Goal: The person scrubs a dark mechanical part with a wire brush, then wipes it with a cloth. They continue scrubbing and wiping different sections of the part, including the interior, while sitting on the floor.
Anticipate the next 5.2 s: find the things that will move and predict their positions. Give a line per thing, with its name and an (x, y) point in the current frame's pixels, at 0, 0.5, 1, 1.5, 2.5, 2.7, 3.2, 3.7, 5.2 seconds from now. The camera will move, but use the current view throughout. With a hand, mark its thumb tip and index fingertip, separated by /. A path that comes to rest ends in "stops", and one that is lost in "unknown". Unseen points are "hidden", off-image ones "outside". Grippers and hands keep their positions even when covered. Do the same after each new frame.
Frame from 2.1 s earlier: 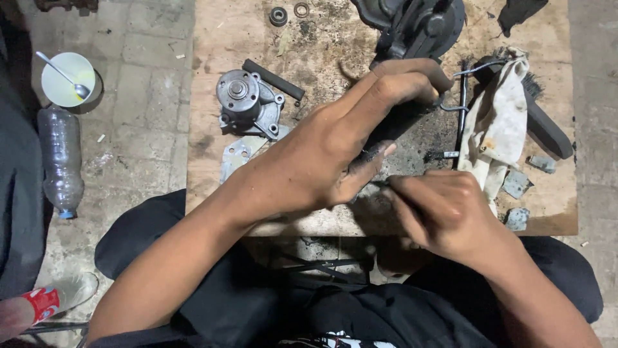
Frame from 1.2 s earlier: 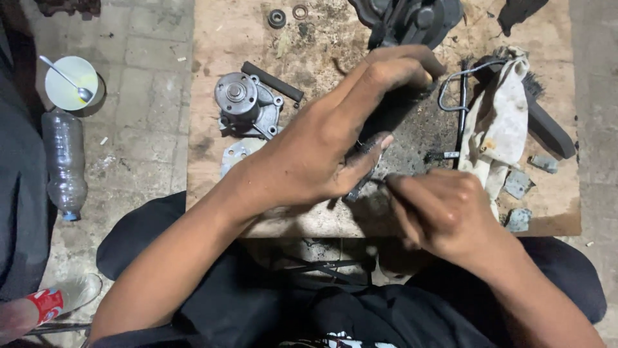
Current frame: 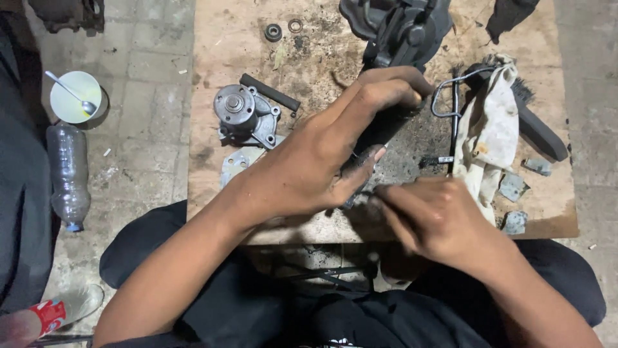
dark metal engine housing with hose: (384, 121) (388, 126) (389, 128) (391, 127) (387, 128) (388, 129) (387, 129) (391, 134) (394, 126)
small flat metal blade: (369, 194) (379, 180) (381, 172) (380, 175) hidden hidden hidden hidden hidden
left hand: (370, 154)/(413, 95) (363, 166)/(416, 104) (360, 170)/(419, 110) (360, 173)/(419, 111) (354, 168)/(417, 109) (356, 177)/(417, 112) (356, 176)/(414, 110) (356, 173)/(420, 118) (364, 158)/(427, 100)
right hand: (384, 195)/(386, 196) (395, 193)/(392, 189) (398, 189)/(392, 182) (398, 191)/(394, 187) (404, 194)/(394, 184) (398, 209)/(387, 192) (391, 223)/(380, 196) (391, 222)/(379, 194) (389, 224)/(386, 224)

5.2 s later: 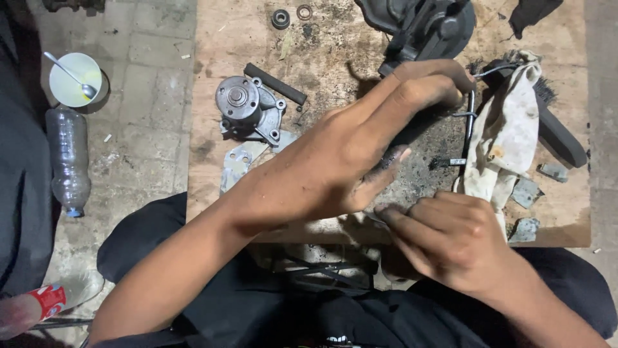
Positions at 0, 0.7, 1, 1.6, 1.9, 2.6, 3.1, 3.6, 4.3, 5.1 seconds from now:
dark metal engine housing with hose: (415, 124) (415, 120) (415, 118) (412, 111) (408, 108) (409, 107) (426, 127) (430, 130) (439, 140) (415, 124)
small flat metal blade: hidden hidden hidden (375, 206) (372, 205) (377, 205) (396, 199) hidden hidden hidden
left hand: (379, 155)/(458, 97) (382, 159)/(453, 97) (380, 164)/(451, 93) (385, 156)/(455, 80) (385, 148)/(450, 78) (379, 150)/(448, 75) (389, 147)/(466, 95) (382, 149)/(470, 101) (381, 161)/(474, 110) (398, 151)/(454, 95)
right hand: (400, 224)/(397, 224) (399, 230)/(392, 222) (398, 227)/(389, 215) (398, 223)/(390, 207) (395, 226)/(389, 209) (399, 220)/(391, 210) (412, 220)/(408, 199) (416, 213)/(409, 192) (425, 220)/(413, 199) (420, 214)/(417, 207)

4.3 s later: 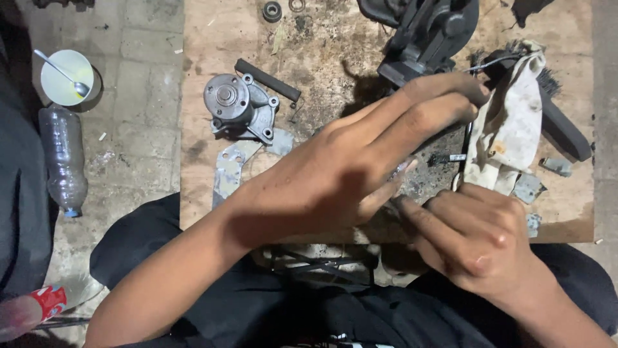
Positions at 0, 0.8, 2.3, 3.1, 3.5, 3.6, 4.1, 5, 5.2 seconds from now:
dark metal engine housing with hose: (430, 138) (405, 121) (342, 157) (381, 189) stops
small flat metal blade: hidden hidden (427, 152) (457, 132) (438, 143) (441, 138) (431, 140) stops
left hand: (371, 160)/(466, 106) (389, 148)/(444, 90) (371, 163)/(327, 135) (387, 260)/(386, 234) (389, 264)/(380, 232) (389, 266)/(381, 233) (396, 263)/(385, 236) (388, 265)/(384, 236) (387, 265)/(384, 235)
right hand: (420, 219)/(407, 197) (416, 212)/(413, 205) (436, 165)/(434, 164) (463, 147)/(469, 149) (445, 151)/(445, 156) (448, 148)/(445, 156) (439, 152)/(438, 161) stops

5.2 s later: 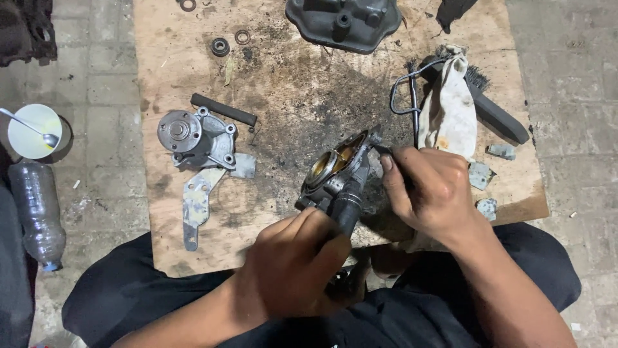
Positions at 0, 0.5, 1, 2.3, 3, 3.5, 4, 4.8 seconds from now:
small flat metal blade: (382, 150) (386, 150) (387, 149) (374, 166) (371, 165) (376, 162) (381, 167) (369, 171)
right hand: (389, 160)/(391, 170) (392, 160)/(393, 169) (394, 158)/(394, 166) (383, 173)/(385, 187) (385, 172)/(385, 183) (394, 164)/(393, 179) (391, 174)/(392, 178) (382, 181)/(381, 190)

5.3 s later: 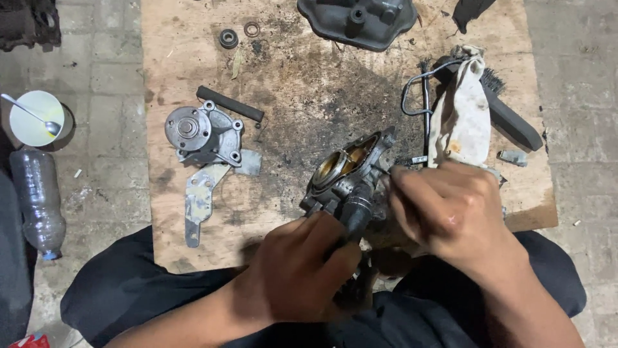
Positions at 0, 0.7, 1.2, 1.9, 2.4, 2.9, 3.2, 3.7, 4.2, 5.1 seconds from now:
dark metal engine housing with hose: (349, 204) (348, 204) (349, 208) (349, 213) stops
small flat metal blade: (385, 172) (380, 194) (379, 204) (381, 213) (389, 211) (376, 207) (383, 209) (388, 207) (383, 208) (379, 210)
left hand: (365, 283)/(354, 252) (363, 282)/(354, 253) (366, 287)/(361, 268) (368, 285)/(360, 271) (361, 292)/(367, 282) (365, 292)/(364, 285) (365, 296)/(371, 286) (364, 299)/(371, 287) (363, 293)/(372, 285) (360, 292)/(370, 284)
right hand: (400, 184)/(396, 194) (390, 207)/(395, 217) (391, 212)/(395, 220) (396, 219)/(401, 232) (405, 227)/(413, 229) (406, 242)/(397, 214) (403, 228)/(411, 229) (404, 230)/(411, 230) (403, 228)/(419, 229) (405, 226)/(405, 216)

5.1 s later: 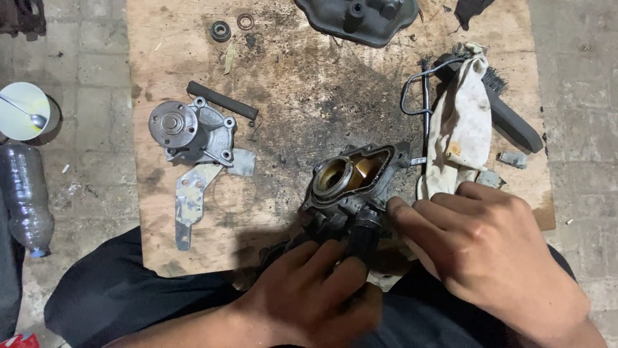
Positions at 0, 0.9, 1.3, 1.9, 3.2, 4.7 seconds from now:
dark metal engine housing with hose: (349, 216) (349, 213) (348, 218) (350, 214) (294, 169) (298, 194)
small flat metal blade: (380, 208) (387, 207) (394, 213) hidden (390, 163) hidden
stained white cloth: (461, 131) (461, 131) (461, 131) (461, 131) (458, 155) (367, 141)
left hand: (361, 294)/(371, 287) (363, 280)/(370, 281) (360, 295)/(370, 291) (365, 299)/(374, 292) (263, 159)/(236, 151) (286, 201)/(282, 192)
right hand: (407, 225)/(408, 216) (415, 229)/(410, 216) (421, 233)/(412, 217) (421, 198)/(407, 186) (475, 168)/(486, 159) (357, 202)/(355, 163)

